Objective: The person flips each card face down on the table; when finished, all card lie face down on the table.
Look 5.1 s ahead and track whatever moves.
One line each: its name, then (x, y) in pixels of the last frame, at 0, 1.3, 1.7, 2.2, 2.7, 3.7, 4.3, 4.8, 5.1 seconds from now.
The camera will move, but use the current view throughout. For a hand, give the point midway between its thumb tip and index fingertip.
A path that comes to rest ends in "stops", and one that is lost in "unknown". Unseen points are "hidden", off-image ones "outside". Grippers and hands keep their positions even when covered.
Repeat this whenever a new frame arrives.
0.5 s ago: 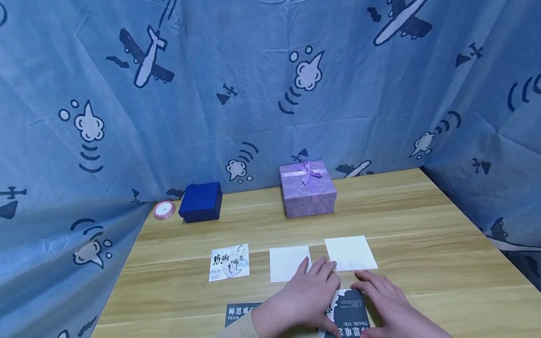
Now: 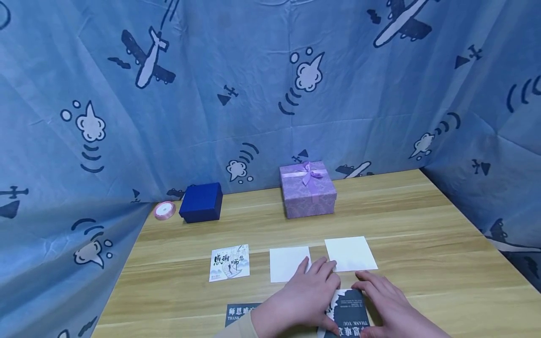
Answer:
dark teal thank-you card with white back: (346, 315) (345, 314) (344, 313) (344, 310) (344, 307) (344, 300) (346, 296) stops
left hand: (348, 311) (347, 303) (345, 299) (342, 295) (343, 291) (346, 285) (346, 287) (342, 288) (341, 290)
right hand: (360, 311) (359, 302) (360, 300) (362, 296) (367, 291) (373, 288) (374, 290) (375, 293) (376, 294)

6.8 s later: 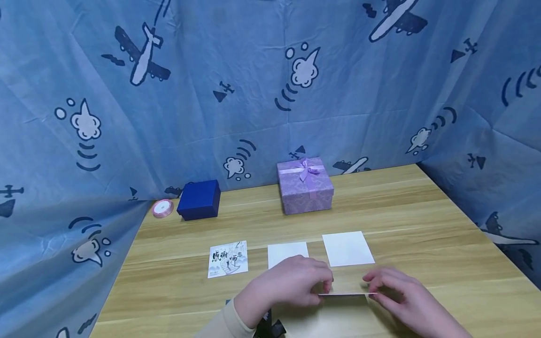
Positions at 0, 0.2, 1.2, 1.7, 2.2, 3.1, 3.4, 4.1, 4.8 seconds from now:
left hand: (331, 295) (330, 295) (327, 298) (320, 279) (298, 260) (277, 249) (270, 246) (255, 245) (248, 249)
right hand: (377, 294) (377, 294) (377, 297) (366, 293) (349, 285) (304, 256) (284, 246) (262, 248) (255, 249)

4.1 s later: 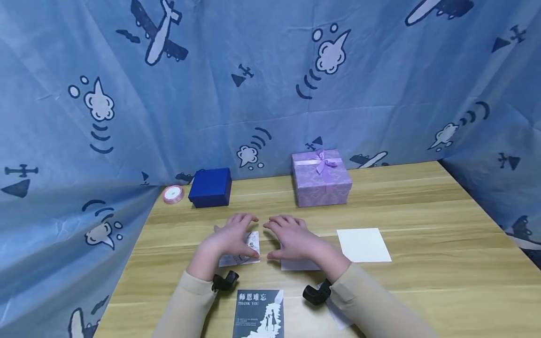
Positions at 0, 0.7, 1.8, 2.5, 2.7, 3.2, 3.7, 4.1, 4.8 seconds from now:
white card with black calligraphy: (240, 249) (240, 249) (241, 246) (242, 240) (243, 236) (244, 231) (243, 230) (244, 234) (242, 246)
left hand: (268, 236) (261, 240) (260, 242) (261, 229) (260, 224) (258, 222) (256, 226) (253, 234) (258, 239)
right hand: (275, 240) (267, 240) (266, 242) (267, 231) (268, 227) (266, 224) (264, 228) (262, 236) (261, 246)

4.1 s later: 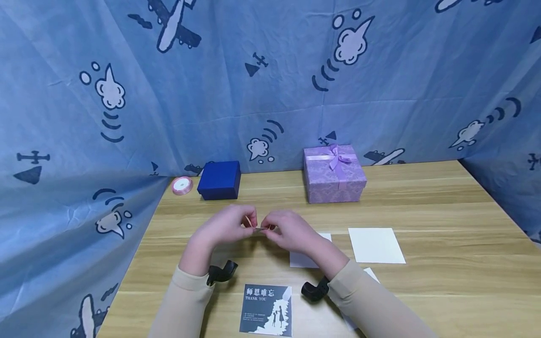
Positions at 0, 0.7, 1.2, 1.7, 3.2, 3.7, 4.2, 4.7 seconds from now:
white card with black calligraphy: (253, 229) (251, 241) stops
left hand: (263, 229) (267, 235) (269, 234) (274, 236) (269, 265) (269, 291) (273, 302) (271, 300)
right hand: (271, 231) (270, 242) (273, 244) (279, 255) (284, 288) (283, 298) (282, 308) (283, 306)

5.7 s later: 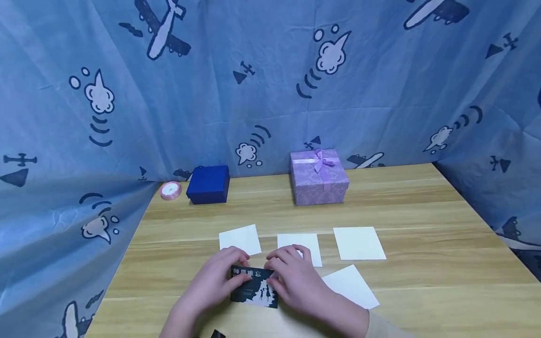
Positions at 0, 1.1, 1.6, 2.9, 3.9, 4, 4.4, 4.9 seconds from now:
dark teal thank-you card with white back: (254, 286) (254, 277) (254, 280) (254, 292) (254, 295) (254, 295) (254, 295) (257, 302)
left hand: (259, 272) (257, 271) (257, 277) (260, 293) (262, 292) (262, 290) (263, 288) (264, 285)
right hand: (276, 274) (277, 271) (277, 276) (271, 300) (270, 307) stops

